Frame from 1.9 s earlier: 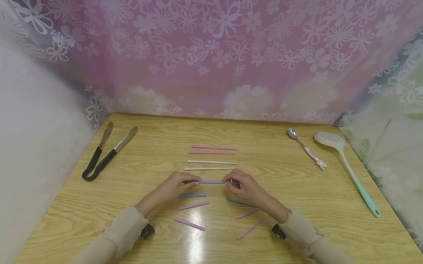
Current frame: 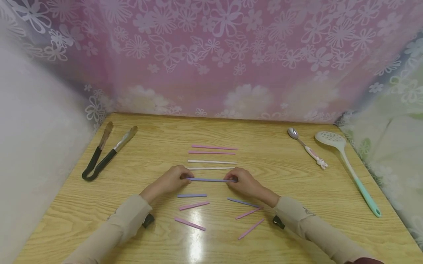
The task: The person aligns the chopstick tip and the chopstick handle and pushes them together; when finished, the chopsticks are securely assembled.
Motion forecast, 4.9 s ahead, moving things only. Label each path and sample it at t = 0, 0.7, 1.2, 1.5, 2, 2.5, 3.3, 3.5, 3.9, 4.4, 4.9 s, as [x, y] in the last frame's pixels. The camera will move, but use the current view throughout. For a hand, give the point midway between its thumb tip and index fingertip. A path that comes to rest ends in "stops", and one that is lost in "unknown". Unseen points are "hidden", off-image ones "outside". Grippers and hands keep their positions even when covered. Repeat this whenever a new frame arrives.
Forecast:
blue chopstick handle: [192, 196] [192, 196] [192, 196] [192, 196] [193, 195] [195, 193] [203, 193] [202, 193] [202, 192] [202, 189] [201, 187]
blue chopstick tip: [243, 202] [243, 202] [243, 202] [243, 202] [234, 201] [230, 198] [225, 196] [225, 196] [225, 193] [227, 190] [226, 189]
left hand: [197, 179] [197, 179] [195, 181] [195, 191] [195, 195] [198, 194] [204, 195] [204, 195] [206, 194] [206, 189] [205, 186]
right hand: [230, 182] [231, 181] [235, 189] [237, 197] [240, 202] [236, 199] [230, 198] [230, 197] [230, 195] [230, 193] [230, 191]

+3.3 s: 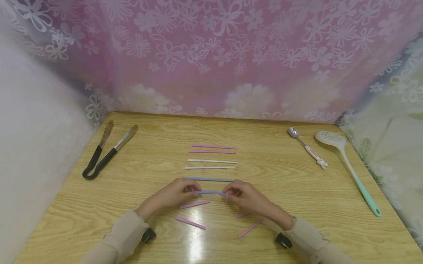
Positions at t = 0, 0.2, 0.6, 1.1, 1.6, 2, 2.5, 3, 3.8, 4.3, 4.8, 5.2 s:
left hand: [204, 194] [204, 194] [206, 193] [206, 188] [206, 185] [205, 187] [201, 186] [201, 190] [200, 188] [200, 187] [199, 187] [195, 193]
right hand: [231, 197] [230, 196] [230, 194] [230, 192] [230, 190] [231, 190] [235, 190] [234, 190] [232, 188] [232, 188] [235, 186] [241, 193]

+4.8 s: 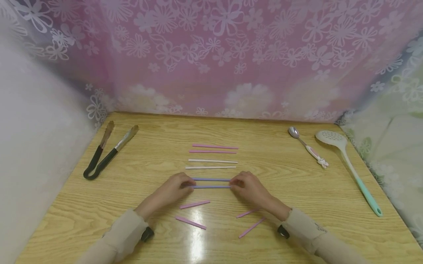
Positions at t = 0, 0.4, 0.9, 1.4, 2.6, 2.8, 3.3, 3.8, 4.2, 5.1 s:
pink chopstick handle: [196, 205] [196, 205] [196, 205] [196, 204] [204, 198] [204, 198] [204, 197] [203, 195] stops
pink chopstick tip: [247, 213] [247, 213] [247, 213] [246, 213] [230, 200] [230, 199] [229, 195] stops
left hand: [199, 187] [196, 192] [198, 203] [197, 205] [206, 200] [205, 200] [206, 197] [206, 196] [206, 193] [203, 192]
right hand: [235, 186] [241, 193] [249, 208] [250, 213] [237, 201] [237, 200] [235, 196] [236, 196] [233, 197] [230, 197]

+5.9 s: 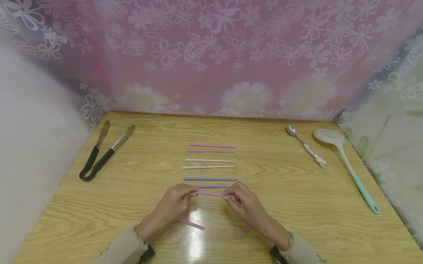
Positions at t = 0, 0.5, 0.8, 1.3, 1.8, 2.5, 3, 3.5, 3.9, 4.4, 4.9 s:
pink chopstick handle: [200, 193] [202, 193] [200, 195] [196, 199] stops
pink chopstick handle: [190, 224] [190, 224] [190, 224] [190, 224] [190, 224] [190, 224] [190, 224] [190, 224] [188, 223] [191, 219] [199, 206]
pink chopstick tip: [245, 232] [245, 232] [245, 232] [245, 232] [245, 232] [245, 232] [245, 232] [245, 232] [247, 228] [243, 225] [227, 208]
left hand: [202, 193] [204, 192] [199, 195] [195, 199] [195, 197] [195, 197] [193, 203] [193, 218] [191, 221] [193, 218] [199, 207]
right hand: [228, 197] [235, 199] [235, 199] [229, 202] [231, 199] [231, 198] [242, 209] [247, 227] [249, 228] [246, 224] [232, 208]

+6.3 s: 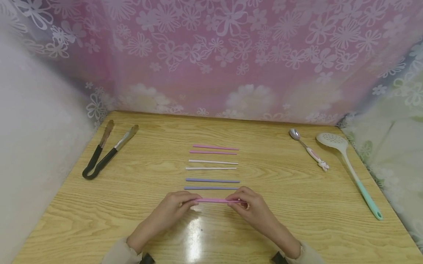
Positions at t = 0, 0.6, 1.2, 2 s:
pink chopstick handle: [201, 200] [201, 197] [200, 197] [197, 212]
pink chopstick tip: [228, 202] [228, 200] [227, 200] [224, 212]
left hand: [204, 201] [203, 198] [203, 196] [199, 213]
right hand: [232, 203] [231, 201] [232, 200] [233, 213]

